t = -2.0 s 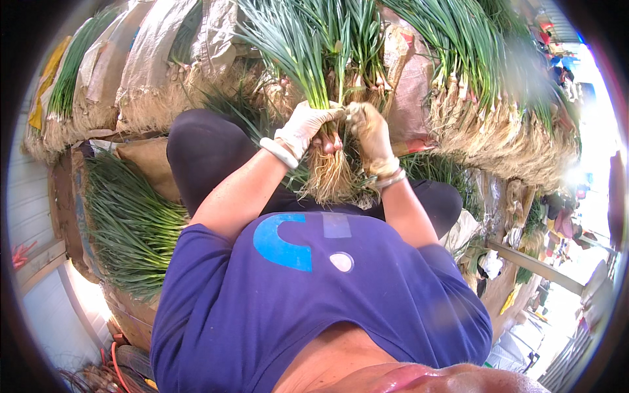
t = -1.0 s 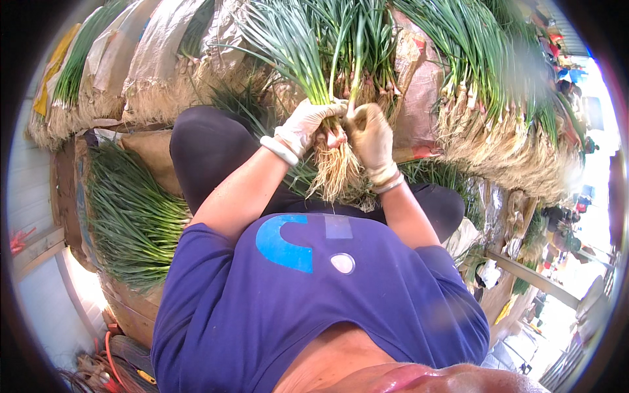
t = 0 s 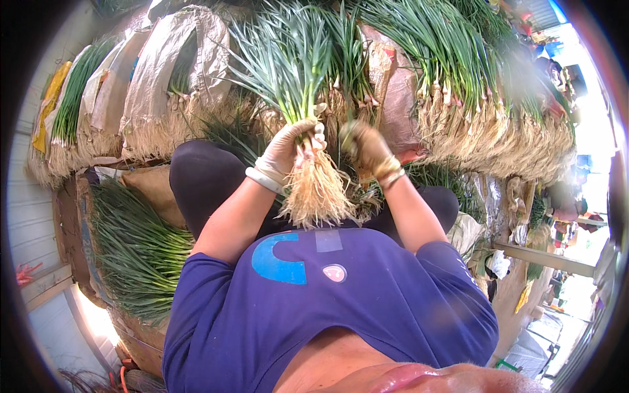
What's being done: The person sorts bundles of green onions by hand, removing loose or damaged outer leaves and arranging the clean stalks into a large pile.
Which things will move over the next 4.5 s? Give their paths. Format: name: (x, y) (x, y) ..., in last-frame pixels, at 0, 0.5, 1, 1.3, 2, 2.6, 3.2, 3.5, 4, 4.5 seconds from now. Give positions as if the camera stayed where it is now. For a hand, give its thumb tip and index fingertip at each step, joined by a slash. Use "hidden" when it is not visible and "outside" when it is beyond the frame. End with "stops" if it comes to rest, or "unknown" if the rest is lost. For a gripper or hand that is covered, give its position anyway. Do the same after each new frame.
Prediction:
bunch of green onions: (298, 104) (286, 97) (304, 111) (302, 112) (261, 101) (289, 105) (299, 113) (293, 114) (290, 113) (265, 102)
left hand: (312, 120)/(324, 111) (312, 117)/(312, 112) (330, 135)/(328, 136) (329, 137)/(327, 135) (290, 110)/(288, 105) (312, 117)/(311, 117) (323, 137)/(320, 137) (319, 132)/(321, 133) (314, 128)/(312, 129) (298, 113)/(293, 107)
right hand: (349, 126)/(343, 134) (343, 98)/(351, 98) (337, 146)/(333, 146) (334, 123)/(332, 126) (327, 97)/(334, 97) (329, 128)/(328, 123) (317, 121)/(322, 122) (326, 112)/(324, 120) (323, 122)/(325, 120) (331, 83)/(331, 84)

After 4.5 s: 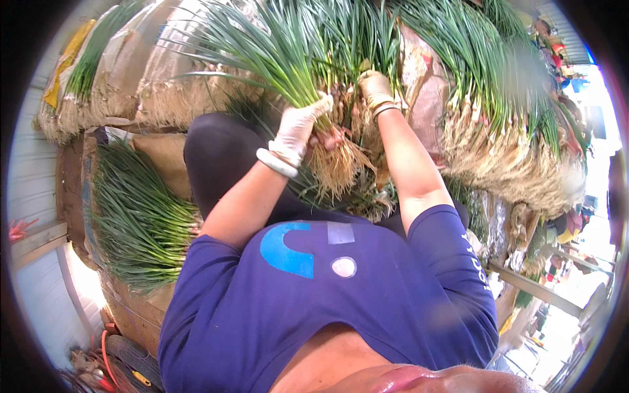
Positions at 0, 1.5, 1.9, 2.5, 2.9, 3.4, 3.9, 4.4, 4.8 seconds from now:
bunch of green onions: (297, 86) (298, 92) (319, 98) (312, 98) (298, 97) (316, 97) (306, 94) (301, 93) (318, 96)
left hand: (329, 104)/(324, 97) (325, 107)/(328, 103) (350, 118)/(352, 130) (343, 114)/(345, 118) (327, 112)/(333, 113) (336, 113)/(347, 117) (330, 110)/(335, 107) (328, 105)/(331, 104) (345, 116)/(348, 115)
right hand: (361, 78)/(361, 79) (360, 98)/(361, 98) (361, 122)/(361, 121) (363, 137)/(363, 128) (352, 117)/(360, 113) (349, 96)/(339, 106) (328, 141)/(328, 140) (347, 97)/(355, 99) (354, 155)/(340, 154)

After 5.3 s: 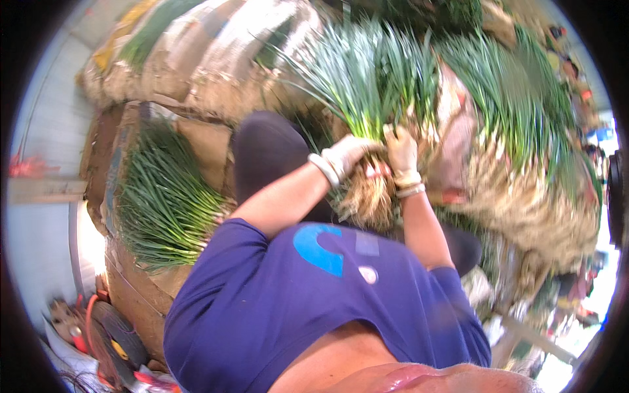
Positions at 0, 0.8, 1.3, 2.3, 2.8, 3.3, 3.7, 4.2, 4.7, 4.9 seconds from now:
bunch of green onions: (366, 122) (361, 112) (352, 107) (361, 116) (365, 111) (361, 112) (348, 104) (349, 110) (359, 117) (366, 125)
left hand: (382, 146)/(384, 149) (375, 127)/(383, 127) (371, 130)/(381, 129) (376, 140)/(379, 139) (385, 136)/(388, 139) (376, 128)/(382, 131) (364, 123)/(371, 120) (369, 125)/(377, 126) (380, 132)/(383, 135) (384, 147)/(382, 152)
right hand: (386, 128)/(391, 136) (400, 135)/(398, 139) (394, 126)/(401, 124) (386, 114)/(380, 116) (388, 115)/(380, 112) (388, 116)/(387, 115) (371, 163)/(370, 155) (388, 124)/(390, 126) (400, 196)/(404, 192) (396, 131)/(393, 136)

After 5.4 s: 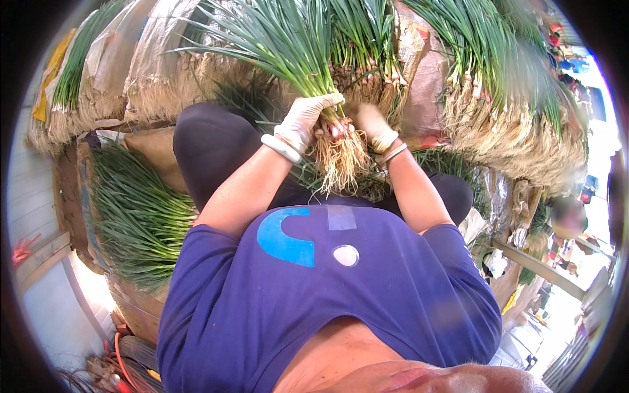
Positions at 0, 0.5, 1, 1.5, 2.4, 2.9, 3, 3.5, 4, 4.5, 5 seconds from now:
left hand: (340, 95)/(338, 97) (333, 97)/(341, 100) (333, 99)/(339, 102) (331, 95)/(338, 95) (329, 97)/(338, 95) (332, 98)/(343, 99) (335, 99)/(348, 102) (330, 100)/(342, 103) (334, 107)/(341, 108) (334, 101)/(342, 99) (333, 109)/(340, 105)
right hand: (344, 111)/(344, 112) (349, 112)/(354, 109) (341, 83)/(334, 87) (362, 117)/(365, 114) (336, 77)/(334, 82) (340, 71)/(326, 71) (336, 75)/(325, 75) (328, 87)/(321, 90) (335, 73)/(332, 80) (329, 146)/(320, 140) (411, 73)/(405, 76)

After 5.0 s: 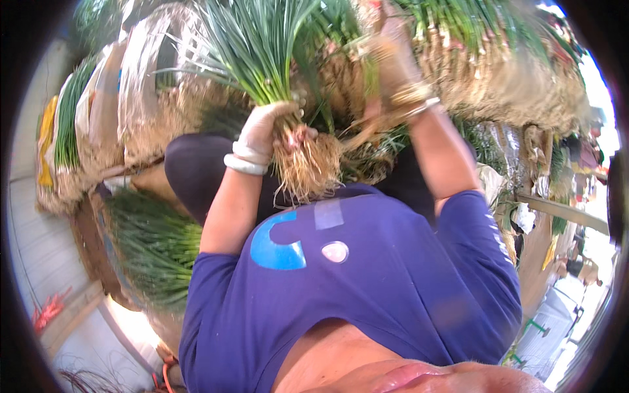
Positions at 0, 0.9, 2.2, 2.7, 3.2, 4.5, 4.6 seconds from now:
bunch of green onions: (271, 88) (262, 99) (218, 97) (258, 95) (252, 98) (210, 148) (211, 146)
left hand: (295, 103)/(302, 97) (288, 109)/(297, 104) (228, 100)/(244, 91) (277, 106)/(296, 100) (267, 111)/(271, 108) (177, 200)/(199, 178) (176, 199)/(198, 177)
right hand: (361, 44)/(359, 48) (314, 77)/(313, 75) (335, 84)/(333, 88) (302, 87)/(300, 83) (289, 69)/(289, 77) (287, 169)/(267, 169) (290, 163)/(274, 166)

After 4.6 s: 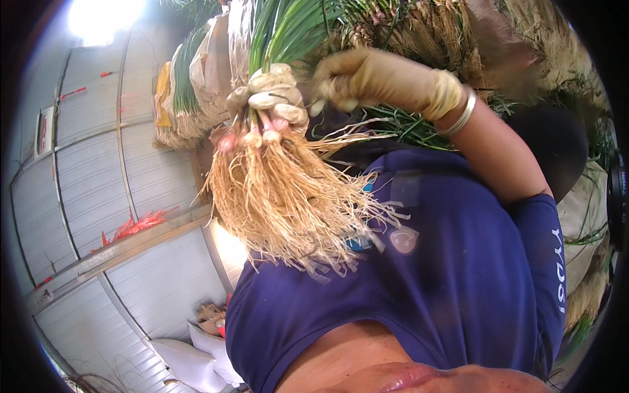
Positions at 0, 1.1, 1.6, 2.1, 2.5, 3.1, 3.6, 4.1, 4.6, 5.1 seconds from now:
bunch of green onions: (269, 81) (261, 23) (254, 36) (298, 48) (305, 44) (319, 51) (318, 51) (330, 46) (285, 50) (294, 52)
left hand: (237, 119)/(258, 104) outside (260, 33)/(275, 32) (312, 48)/(320, 42) (317, 46)/(338, 39) (335, 59)/(344, 55) (334, 58)/(344, 54) (346, 59)/(361, 58) (303, 46)/(310, 41) (313, 47)/(324, 48)
right hand: (324, 89)/(318, 95) (425, 8)/(406, 1) (427, 50)/(424, 49) (371, 23)/(374, 23) (391, 69)/(390, 63) (356, 43)/(358, 46) (358, 45)/(356, 51) (351, 38)/(353, 41) unknown

